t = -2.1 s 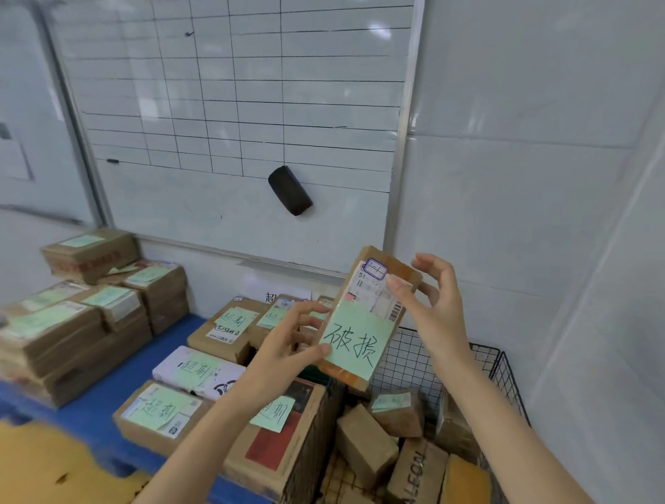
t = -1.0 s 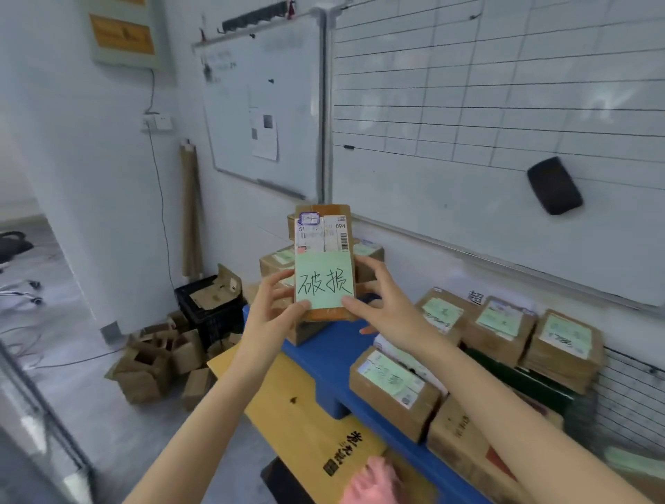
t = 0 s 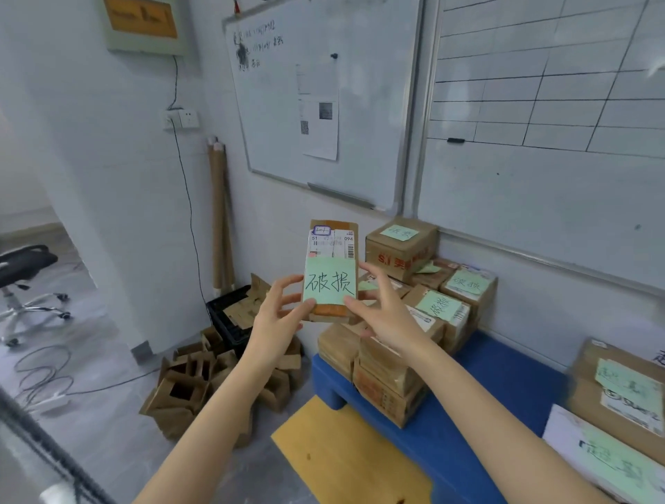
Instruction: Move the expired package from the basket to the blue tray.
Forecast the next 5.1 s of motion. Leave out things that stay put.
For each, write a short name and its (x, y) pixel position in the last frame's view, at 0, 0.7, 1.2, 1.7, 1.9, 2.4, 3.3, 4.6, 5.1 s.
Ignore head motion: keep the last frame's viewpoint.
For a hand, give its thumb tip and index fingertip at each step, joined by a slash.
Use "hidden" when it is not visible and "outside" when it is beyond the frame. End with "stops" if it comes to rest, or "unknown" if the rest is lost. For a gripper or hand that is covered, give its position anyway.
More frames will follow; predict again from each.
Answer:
slim cardboard box with green 破损 note: (331, 270) (348, 285) (350, 290) (353, 287) (354, 284) (355, 277) hidden hidden hidden
left hand: (312, 296)/(306, 276) (328, 296)/(329, 285) (331, 292)/(332, 287) (345, 303)/(341, 280) (347, 301)/(345, 279) (365, 271)/(373, 252) outside unknown
right hand: (345, 297)/(357, 260) (384, 274)/(396, 260) (386, 272)/(397, 262) (390, 274)/(401, 265) (391, 276)/(401, 267) (414, 282)/(424, 271) outside unknown

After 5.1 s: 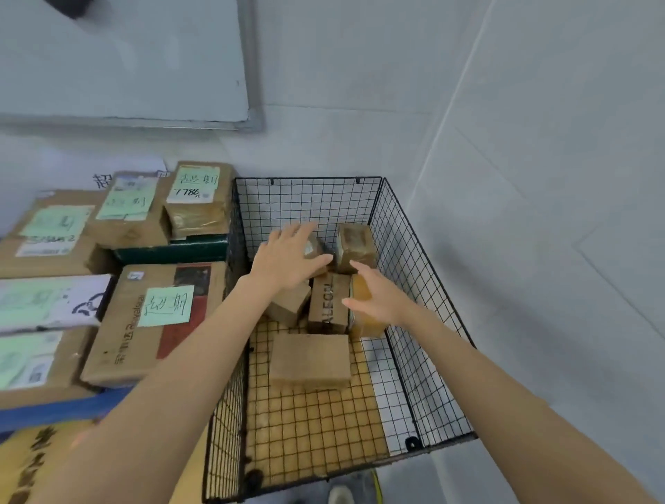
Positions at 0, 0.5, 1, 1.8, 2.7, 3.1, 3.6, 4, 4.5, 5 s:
cardboard box marked 2-4 with green 超期 note: (310, 361) (310, 361) (315, 360) (315, 325) (349, 5) outside outside outside outside outside
left hand: (330, 254)/(316, 222) (310, 338)/(295, 308) (302, 371)/(292, 328) (295, 335)/(294, 290) (309, 55)/outside (324, 23)/outside outside outside outside (158, 13)/outside
right hand: (342, 301)/(351, 260) (335, 342)/(339, 306) (334, 362)/(337, 327) (344, 333)/(345, 302) (398, 53)/(426, 39) (416, 32)/outside (414, 17)/outside (418, 22)/outside (412, 30)/outside (276, 58)/outside

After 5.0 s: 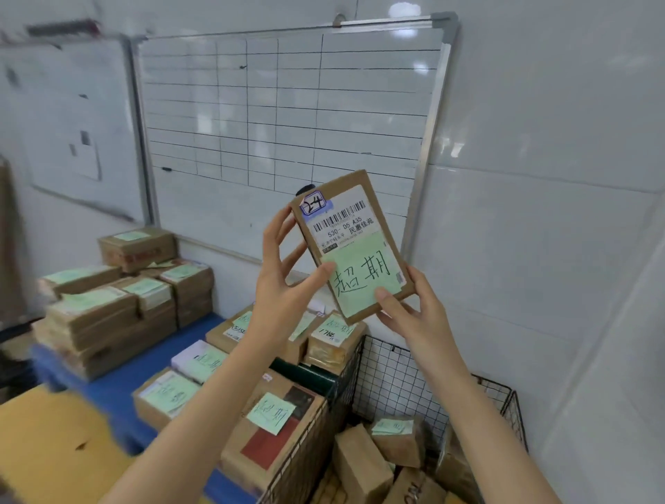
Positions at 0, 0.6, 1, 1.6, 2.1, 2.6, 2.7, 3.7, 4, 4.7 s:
cardboard box marked 2-4 with green 超期 note: (352, 246) (267, 249) (230, 247) (232, 270) (237, 300) (243, 315) (244, 315) (262, 310) stops
left hand: (332, 263)/(296, 209) (245, 286)/(226, 240) (201, 280)/(201, 239) (197, 283)/(210, 262) (217, 304)/(221, 292) (227, 318)/(233, 302) (229, 326)/(236, 304) (238, 315)/(249, 299) (236, 314)/(249, 296) (295, 347)/(305, 316)
right hand: (378, 291)/(389, 260) (284, 282)/(306, 264) (240, 268)/(264, 258) (228, 283)/(256, 261) (249, 305)/(268, 284) (259, 313)/(278, 295) (258, 314)/(277, 296) (274, 321)/(293, 298) (273, 324)/(294, 299) (361, 391)/(386, 355)

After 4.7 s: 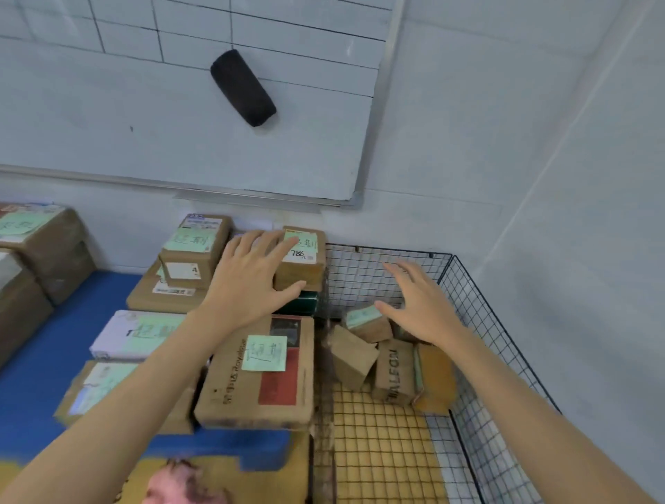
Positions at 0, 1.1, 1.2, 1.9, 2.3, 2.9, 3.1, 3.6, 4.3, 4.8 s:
small taped brown box with black digits and green 超期 note: (351, 356) (360, 356) (352, 354) (340, 356) (341, 350) (395, 255) (420, 220) (458, 168) (458, 153) (341, 186)
left hand: (302, 279)/(290, 241) (379, 358)/(357, 332) (372, 366)/(348, 342) (365, 376)/(335, 347) (366, 370)/(338, 344) (423, 283)/(394, 252) (448, 247)/(419, 211) (496, 203)/(448, 158) (468, 199)/(445, 144) (355, 243)/(317, 188)
right hand: (374, 299)/(384, 258) (393, 358)/(398, 327) (386, 365)/(391, 335) (365, 376)/(360, 343) (364, 374)/(363, 346) (419, 288)/(423, 257) (447, 254)/(455, 221) (477, 215)/(491, 176) (474, 219)/(507, 153) (382, 226)/(402, 163)

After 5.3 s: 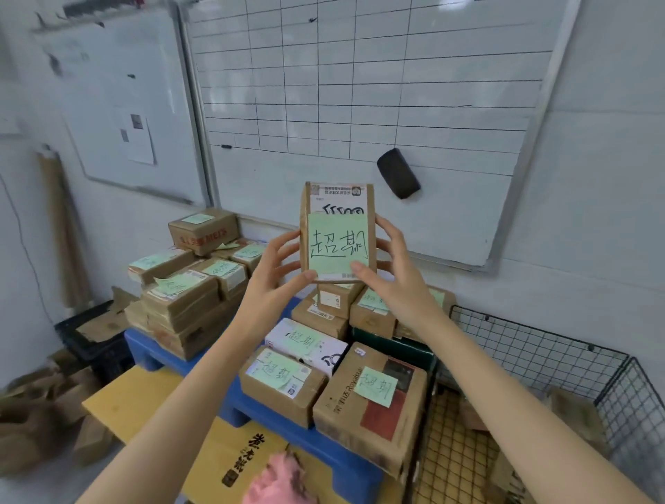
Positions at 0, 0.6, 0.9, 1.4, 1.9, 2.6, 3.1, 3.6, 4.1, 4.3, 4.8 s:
small taped brown box with black digits and green 超期 note: (338, 232) (243, 259) (248, 278) (301, 303) (362, 345) (371, 356) (360, 351) stops
left hand: (316, 271)/(302, 233) (206, 285)/(205, 258) (208, 297)/(216, 274) (268, 311)/(276, 294) (305, 330)/(313, 307) (302, 333)/(312, 308) (300, 326)/(315, 303) (355, 329)/(370, 297) (501, 418)/(487, 357) (549, 446)/(523, 376) (561, 413)/(544, 362)
right hand: (350, 262)/(372, 215) (236, 280)/(259, 252) (244, 296)/(262, 271) (293, 312)/(318, 295) (357, 351)/(380, 340) (366, 356)/(390, 354) (363, 339)/(390, 334) (412, 351)/(448, 326) (608, 468)/(655, 425) (653, 496)/outside (618, 471)/(648, 427)

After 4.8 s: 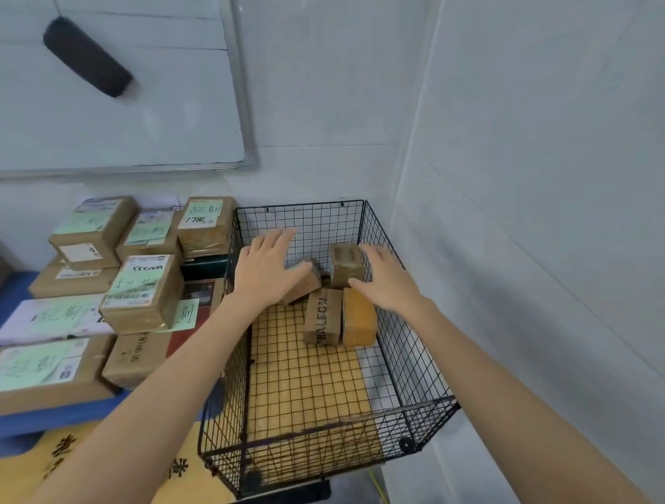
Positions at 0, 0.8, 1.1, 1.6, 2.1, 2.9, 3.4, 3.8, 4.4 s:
yellow-taped box with green 超期 note: (359, 317) (358, 310) (358, 310) (346, 317) (344, 312) (318, 144) (303, 63) (286, 55) (184, 77)
left hand: (308, 258)/(293, 225) (340, 316)/(329, 289) (339, 324)/(329, 297) (338, 333)/(332, 305) (334, 328)/(329, 300) (308, 174)/(291, 143) (309, 116)/(284, 59) (283, 102)/(265, 52) (192, 132)/(131, 55)
right hand: (349, 278)/(361, 241) (347, 328)/(363, 304) (348, 329)/(360, 306) (344, 341)/(355, 306) (342, 333)/(350, 299) (319, 179)/(330, 129) (302, 100)/(328, 50) (302, 66)/(323, 35) (222, 101)/(232, 62)

